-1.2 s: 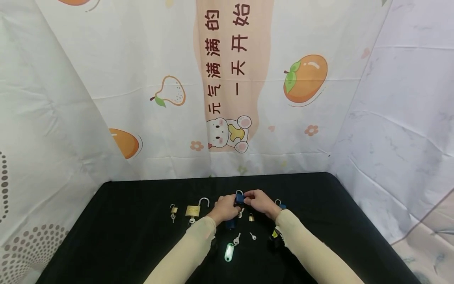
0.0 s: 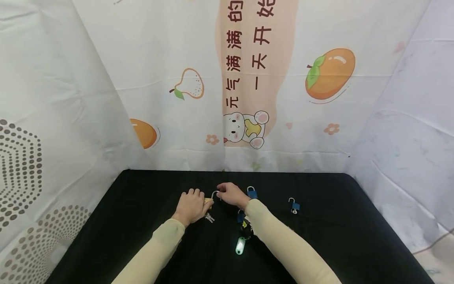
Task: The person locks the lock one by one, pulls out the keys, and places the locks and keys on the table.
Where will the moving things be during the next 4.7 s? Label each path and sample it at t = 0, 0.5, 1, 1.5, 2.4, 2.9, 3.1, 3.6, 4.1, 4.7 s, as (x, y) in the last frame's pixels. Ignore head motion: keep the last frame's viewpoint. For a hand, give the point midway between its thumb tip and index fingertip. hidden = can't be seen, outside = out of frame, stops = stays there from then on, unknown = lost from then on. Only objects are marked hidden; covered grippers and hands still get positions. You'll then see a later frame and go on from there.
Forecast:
large brass padlock: (208, 202) (208, 201) (212, 199) (217, 197) (235, 199) (237, 201) (239, 203) (235, 191) (238, 194) (239, 194)
bunch of large silver keys: (210, 218) (210, 218) (211, 218) (216, 212) hidden hidden (233, 216) (236, 204) (237, 207) (239, 206)
left hand: (209, 202) (210, 206) (214, 210) (225, 203) (239, 199) (240, 202) (239, 201) (236, 195) (239, 196) (240, 198)
right hand: (220, 193) (221, 192) (224, 193) (230, 183) (244, 188) (245, 191) (246, 191) (246, 183) (245, 193) (243, 194)

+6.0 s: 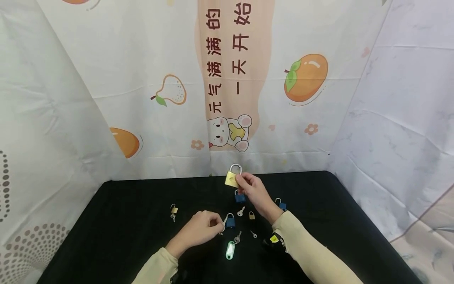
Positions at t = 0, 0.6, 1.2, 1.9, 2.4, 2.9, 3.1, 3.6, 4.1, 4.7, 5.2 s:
large brass padlock: (232, 178) (226, 190) (221, 195) (212, 206) (209, 211) stops
bunch of large silver keys: (223, 225) (213, 238) stops
left hand: (226, 230) (213, 235) (214, 213) (212, 211) (210, 216) (210, 217) (210, 218) (230, 210) (268, 209) (279, 203) (280, 203)
right hand: (240, 178) (232, 189) (226, 194) (220, 205) (218, 210) (216, 213) (216, 213) (238, 198) (281, 201) (287, 206) (290, 210)

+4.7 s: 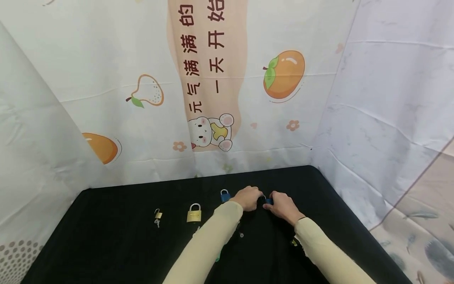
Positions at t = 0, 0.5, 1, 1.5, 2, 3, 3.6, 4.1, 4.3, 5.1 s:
small blue padlock: (269, 201) (269, 199) (264, 200) (253, 205) (247, 208) (246, 209) (244, 207) (246, 201) (241, 194) (242, 199)
small silver key: hidden hidden hidden hidden hidden hidden hidden hidden (247, 212) (252, 220)
left hand: (265, 201) (265, 201) (263, 204) (250, 208) (244, 214) (245, 213) (248, 205) (250, 206) (246, 200) (246, 203)
right hand: (272, 204) (275, 208) (272, 208) (259, 209) (251, 212) (250, 213) (252, 219) (253, 214) (252, 219) (256, 225)

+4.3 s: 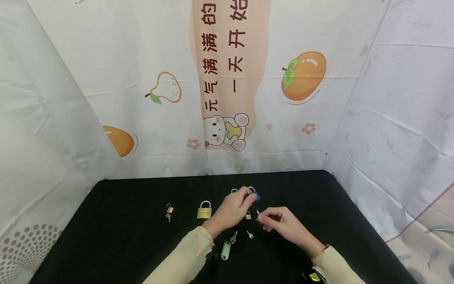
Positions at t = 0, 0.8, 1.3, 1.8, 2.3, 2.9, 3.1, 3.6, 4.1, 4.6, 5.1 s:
small blue padlock: (255, 195) (256, 200) (255, 202) (258, 207) (259, 211) stops
small silver key: (259, 214) (263, 222) (258, 224) stops
left hand: (259, 202) (259, 205) (259, 208) (260, 211) (259, 215) (259, 215) (258, 215) (195, 207) (170, 215) (170, 214) (171, 211)
right hand: (264, 221) (267, 227) (268, 217) (266, 210) (267, 214) (267, 216) (267, 217) (246, 209) (187, 204) (174, 205) (176, 205)

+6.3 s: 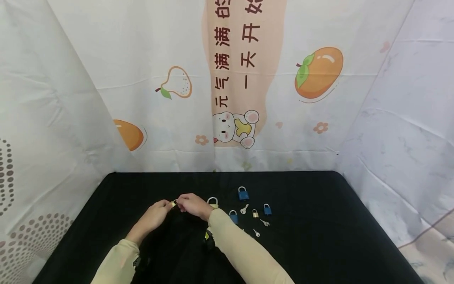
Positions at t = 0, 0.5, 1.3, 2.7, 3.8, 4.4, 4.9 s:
small brass padlock: (173, 204) (187, 203) (225, 210) (252, 186) (264, 189) (273, 178) (270, 180)
bunch of small silver keys: hidden (184, 213) hidden hidden hidden (268, 202) (263, 198)
left hand: (174, 207) (190, 208) (229, 215) (257, 196) (271, 200) (275, 208) (269, 200)
right hand: (180, 205) (194, 201) (233, 211) (258, 191) (268, 189) (279, 178) (276, 179)

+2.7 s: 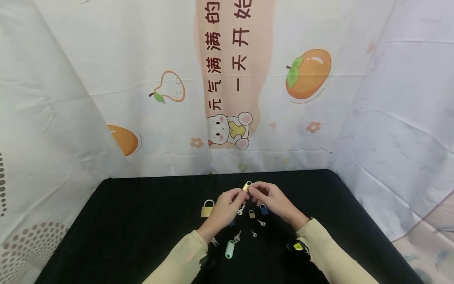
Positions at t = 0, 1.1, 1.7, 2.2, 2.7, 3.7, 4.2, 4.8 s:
small brass padlock: (246, 187) (258, 189) (267, 178) (264, 180) (261, 183) (258, 188) stops
left hand: (251, 197) (266, 200) (270, 207) (264, 199) (262, 201) (260, 193) (260, 196) (251, 183)
right hand: (253, 191) (262, 190) (273, 178) (271, 179) (267, 183) (265, 189) (265, 192) (275, 184)

